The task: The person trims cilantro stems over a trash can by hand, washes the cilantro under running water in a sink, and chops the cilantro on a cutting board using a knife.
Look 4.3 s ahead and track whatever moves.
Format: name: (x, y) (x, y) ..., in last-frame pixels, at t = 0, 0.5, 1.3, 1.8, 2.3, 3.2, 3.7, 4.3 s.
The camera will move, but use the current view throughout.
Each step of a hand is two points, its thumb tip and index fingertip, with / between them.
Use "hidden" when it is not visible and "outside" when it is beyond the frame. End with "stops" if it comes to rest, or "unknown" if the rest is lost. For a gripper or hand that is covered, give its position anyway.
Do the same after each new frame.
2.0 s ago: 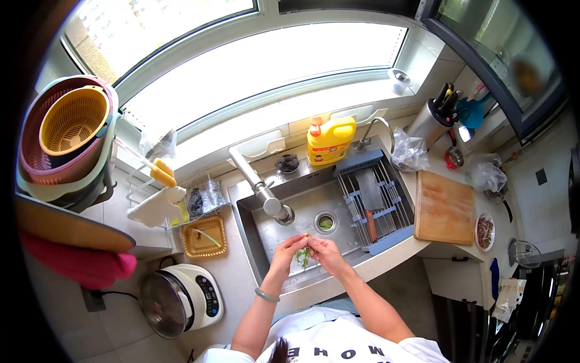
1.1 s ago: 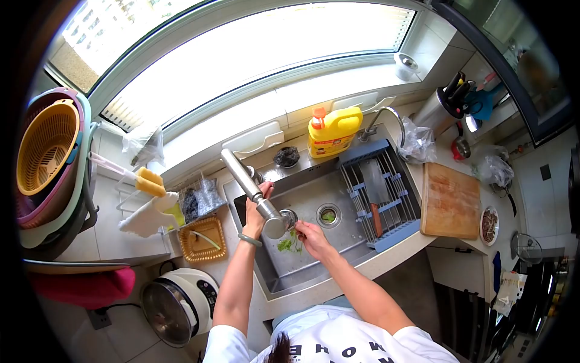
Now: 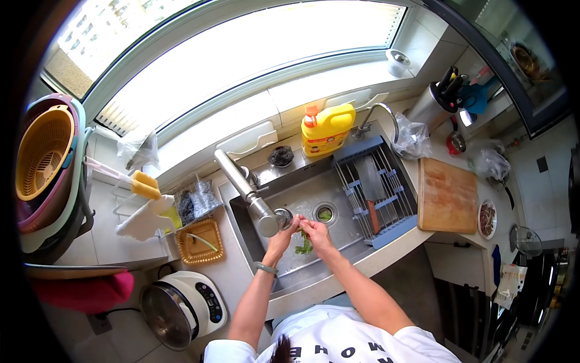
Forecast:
cilantro bunch: (304, 241) (301, 231) (299, 237) (298, 234) (294, 237) (292, 236) (302, 220) (296, 236)
left hand: (296, 220)/(298, 217) (290, 217)/(291, 212) (300, 221)/(302, 217) (297, 221)/(302, 223) (296, 221)/(298, 222) (297, 221)/(297, 223) (278, 235)/(283, 235) (287, 228)/(284, 220)
right hand: (302, 220)/(297, 223) (327, 217)/(308, 214) (305, 222)/(304, 218) (304, 220)/(302, 218) (305, 219)/(300, 219) (305, 215)/(301, 215) (331, 198)/(327, 198) (298, 219)/(295, 219)

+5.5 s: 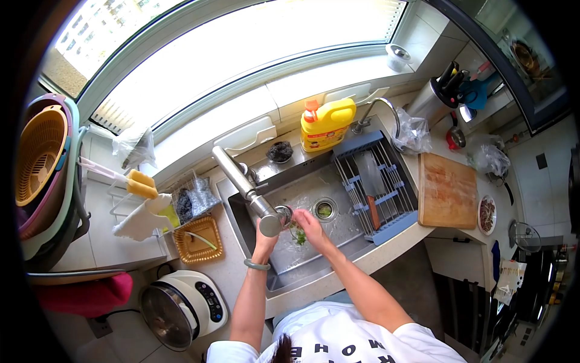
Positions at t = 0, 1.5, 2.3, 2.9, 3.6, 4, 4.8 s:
cilantro bunch: (298, 233) (287, 235) (292, 233) (293, 231) (275, 239) (285, 240) (285, 240)
left hand: (287, 217)/(286, 211) (260, 230)/(265, 223) (246, 233)/(251, 229) (245, 233)/(249, 227) (252, 233)/(254, 226) (256, 235)/(258, 229) (281, 240)/(279, 236)
right hand: (295, 214)/(291, 213) (266, 175)/(261, 186) (339, 216)/(319, 227) (335, 230)/(325, 224) (339, 224)/(345, 215) (338, 231)/(335, 217) (360, 206)/(362, 198)

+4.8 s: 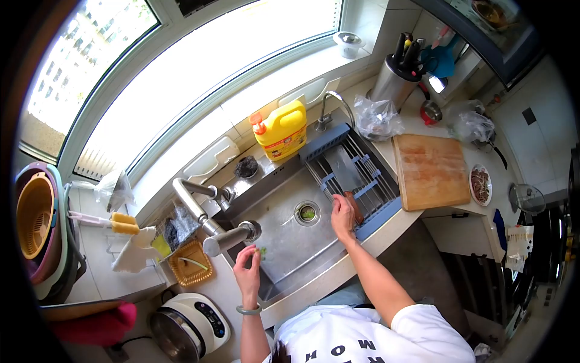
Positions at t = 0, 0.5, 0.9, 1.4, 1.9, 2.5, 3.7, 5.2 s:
cilantro bunch: (260, 252) (272, 251) (322, 232) (468, 154) (443, 170) (438, 172) (434, 175) (429, 177)
cleaver with reddish wooden handle: (344, 175) (349, 174) (393, 183) (487, 163) (454, 175) (447, 172) (453, 168) (438, 181)
left hand: (256, 253)/(254, 250) (266, 258)/(262, 259) (319, 232)/(316, 234) (459, 152)/(454, 152) (426, 177)/(425, 174) (418, 181)/(417, 177) (429, 178)/(428, 170) (421, 176)/(419, 175)
right hand: (335, 205)/(336, 196) (352, 194)/(358, 190) (400, 208)/(400, 210) (493, 187)/(486, 194) (463, 194)/(460, 206) (460, 192)/(457, 203) (466, 190)/(464, 200) (453, 198)/(449, 205)

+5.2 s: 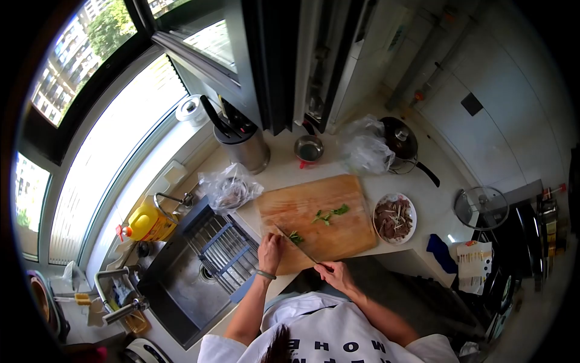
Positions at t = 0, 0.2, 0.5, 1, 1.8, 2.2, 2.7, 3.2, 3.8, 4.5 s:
cleaver with reddish wooden handle: (298, 247) (306, 240) (310, 237) (305, 242) (306, 242) (306, 242) (305, 239) (302, 243) (308, 234) (317, 255)
left hand: (283, 240)/(282, 239) (287, 233)/(286, 230) (294, 240)/(293, 233) (292, 241)/(293, 238) (290, 242)/(292, 239) (290, 240)/(289, 238) (290, 239)/(289, 239) (290, 239)/(287, 238) (287, 240)/(289, 235) (296, 247)/(297, 237)
right hand: (317, 266)/(318, 270) (325, 266)/(324, 272) (327, 262)/(329, 273) (324, 265)/(323, 273) (324, 264)/(323, 271) (324, 266)/(323, 272) (321, 260)/(320, 270) (319, 268)/(318, 273) (326, 257)/(320, 264) (331, 274)/(339, 268)

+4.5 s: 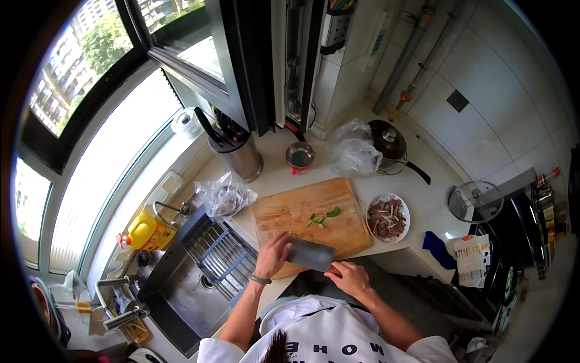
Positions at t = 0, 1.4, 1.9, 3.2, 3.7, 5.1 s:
cilantro bunch: (293, 236) (290, 242) (309, 232) (322, 218) stops
cleaver with reddish wooden handle: (312, 256) (308, 251) (322, 247) (418, 226) (401, 225) (196, 281)
left hand: (291, 249)/(292, 239) (300, 251)/(280, 234) (325, 246)/(306, 225) (391, 233)/(398, 225) (360, 217)/(358, 215) (150, 290)/(136, 283)
right hand: (327, 274)/(334, 267) (325, 272)/(313, 279) (340, 270)/(324, 278) (421, 248)/(409, 250) (406, 251)/(395, 254) (217, 299)/(219, 306)

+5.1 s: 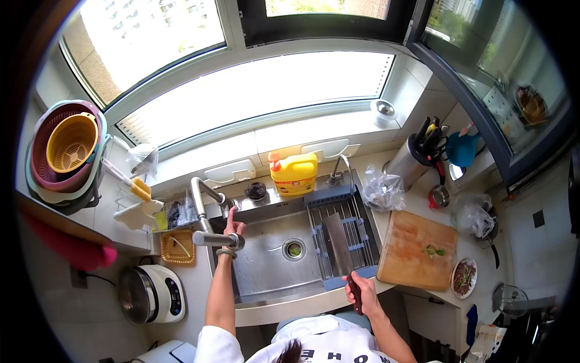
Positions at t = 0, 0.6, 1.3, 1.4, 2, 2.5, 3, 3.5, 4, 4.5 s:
cilantro bunch: (434, 251) (434, 251) (434, 251) (434, 251) (424, 250) (411, 256) (413, 252) (416, 257) stops
cleaver with reddish wooden handle: (340, 248) (355, 248) (445, 258) (451, 259) (447, 260) (421, 272) (419, 265) (428, 264) (421, 265) (428, 264)
left hand: (242, 224)/(230, 207) (231, 210)/(238, 210) (344, 246)/(344, 237) (385, 245)/(387, 239) (415, 254)/(415, 249) (398, 260)/(398, 258) (401, 247)/(399, 246) (411, 259)/(412, 255) (407, 257)/(407, 254) (411, 248)/(410, 246)
right hand: (356, 274)/(345, 281) (367, 274)/(357, 279) (444, 281)/(436, 284) (450, 281)/(442, 283) (448, 284)/(440, 287) (428, 293)/(422, 299) stops

